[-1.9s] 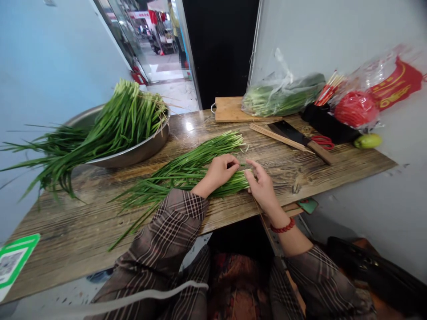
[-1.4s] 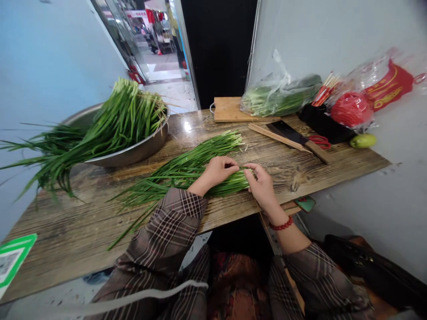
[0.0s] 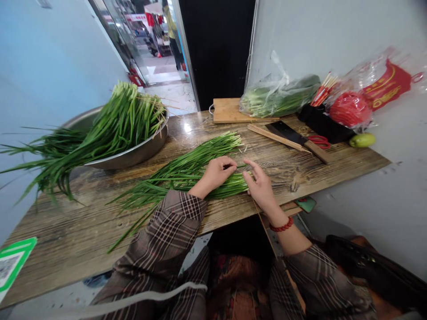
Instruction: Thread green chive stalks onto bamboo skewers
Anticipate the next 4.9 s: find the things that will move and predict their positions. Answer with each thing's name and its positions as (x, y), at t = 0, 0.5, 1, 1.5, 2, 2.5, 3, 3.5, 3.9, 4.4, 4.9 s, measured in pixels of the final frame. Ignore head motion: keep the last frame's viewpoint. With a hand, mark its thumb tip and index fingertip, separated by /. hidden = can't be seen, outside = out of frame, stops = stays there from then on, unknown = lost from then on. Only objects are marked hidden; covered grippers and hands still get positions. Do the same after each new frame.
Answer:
left hand: (235, 167)/(238, 170) (233, 163)/(237, 166) (226, 155)/(226, 154) (229, 163)/(232, 163) (232, 165)/(237, 166) (231, 165)/(237, 165) (232, 166)/(239, 167) (222, 150)/(226, 149) (218, 150)/(219, 150) (219, 152)/(222, 149) (229, 164)/(235, 163)

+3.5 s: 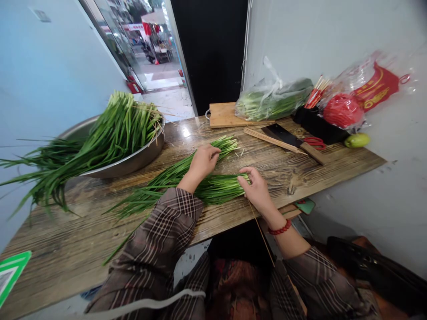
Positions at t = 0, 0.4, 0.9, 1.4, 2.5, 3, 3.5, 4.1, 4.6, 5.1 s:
left hand: (218, 155)/(223, 154) (215, 156)/(216, 155) (216, 157)/(219, 154) (226, 169)/(232, 167) (229, 173)/(236, 173) (215, 164)/(220, 163) (213, 162)/(214, 161) (222, 168)/(224, 169) (227, 170)/(230, 170) (228, 168)/(229, 175)

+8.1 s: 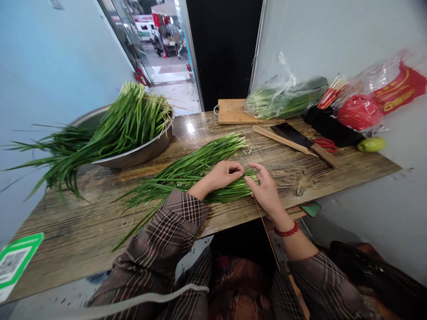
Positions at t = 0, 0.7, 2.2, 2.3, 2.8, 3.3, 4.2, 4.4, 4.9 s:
green chive stalk: hidden hidden hidden hidden (192, 171) (195, 176) (199, 178) stops
left hand: (244, 174)/(245, 177) (220, 155)/(222, 154) (222, 157)/(223, 154) (220, 157)/(222, 156) (219, 159)/(226, 155) (232, 168)/(234, 170) (238, 169)/(241, 171) (236, 166)/(239, 168) (239, 167)/(242, 169)

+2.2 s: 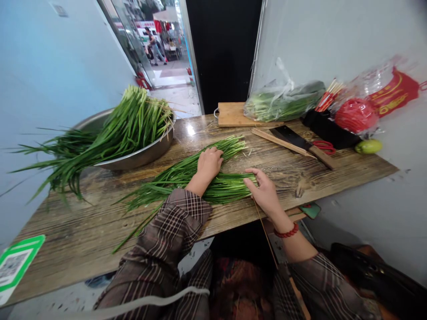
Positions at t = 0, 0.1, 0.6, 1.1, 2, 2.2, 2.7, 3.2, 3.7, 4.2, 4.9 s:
green chive stalk: hidden hidden (193, 173) (196, 178) (199, 180) (199, 179) (200, 179) (201, 179) (201, 179) (201, 180) (200, 183)
left hand: (222, 159)/(223, 156) (221, 159)/(222, 158) (219, 161)/(226, 157) (231, 170)/(234, 171) (238, 171)/(240, 173) (236, 168)/(238, 170) (239, 169)/(242, 171) (238, 169)/(242, 170) (238, 171)/(242, 171) (238, 170)/(242, 171) (242, 174)/(244, 176)
right hand: (246, 179)/(245, 172) (246, 179)/(245, 172) (246, 179)/(245, 172) (247, 179)/(245, 170) (247, 179)/(248, 166) (247, 179)/(252, 162) (247, 179)/(245, 172) (247, 178)/(245, 172) (248, 178)/(245, 172) (248, 179)/(245, 173) (247, 179)/(248, 167)

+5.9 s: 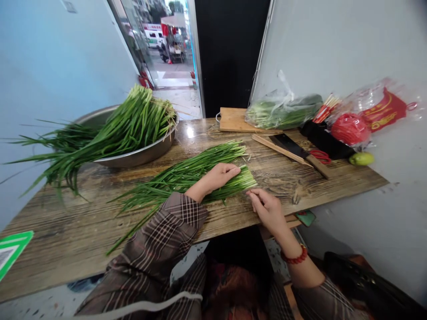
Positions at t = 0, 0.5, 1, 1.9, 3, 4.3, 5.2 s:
row of skewered green chives: (230, 186) (230, 186) (231, 189) (227, 191) (223, 193) (217, 194) (228, 192)
thin bamboo skewer: (257, 194) (255, 194) (261, 194) (255, 210) (256, 214) stops
green chive stalk: hidden hidden hidden hidden hidden (175, 173) (198, 177)
left hand: (244, 170)/(235, 181) (247, 173)/(235, 183) (245, 177)/(242, 181) (219, 161)/(216, 148) (206, 165)/(206, 159) (201, 163)/(201, 163) (236, 168)/(239, 168)
right hand: (251, 195)/(247, 197) (251, 190)/(245, 194) (260, 182)/(257, 182) (247, 178)/(246, 184) (246, 179)/(244, 185) (246, 180)/(244, 186) (248, 180)/(243, 179)

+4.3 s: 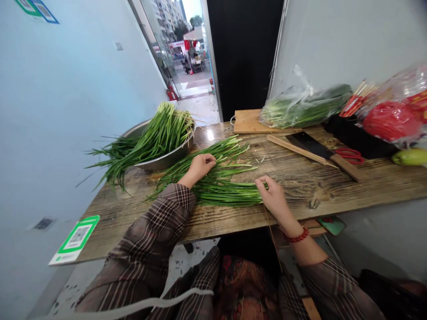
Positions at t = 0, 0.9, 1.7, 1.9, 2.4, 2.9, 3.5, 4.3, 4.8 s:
row of skewered green chives: (230, 193) (239, 192) (242, 192) (242, 192) (241, 193) (241, 194) (239, 196) (240, 197) (242, 189)
thin bamboo skewer: (266, 216) (267, 214) (267, 210) (267, 211) (266, 211) (266, 212) (265, 213) (267, 214) (272, 196)
green chive stalk: (193, 173) (212, 177) (215, 183) (215, 183) (214, 182) (214, 184) (214, 185) (215, 190) hidden
left hand: (215, 164)/(216, 165) (247, 169)/(250, 169) (252, 174)/(254, 177) (251, 174)/(253, 175) (251, 173)/(252, 175) (251, 174)/(252, 178) (251, 179)/(251, 182) (253, 184)/(248, 192) (250, 181)/(250, 182)
right hand: (257, 181)/(256, 186) (258, 181)/(254, 180) (257, 181)/(254, 178) (257, 182)/(253, 178) (257, 182)/(252, 177) (256, 183)/(252, 180) (255, 184)/(257, 172) (257, 182)/(257, 180) (275, 174)/(264, 170)

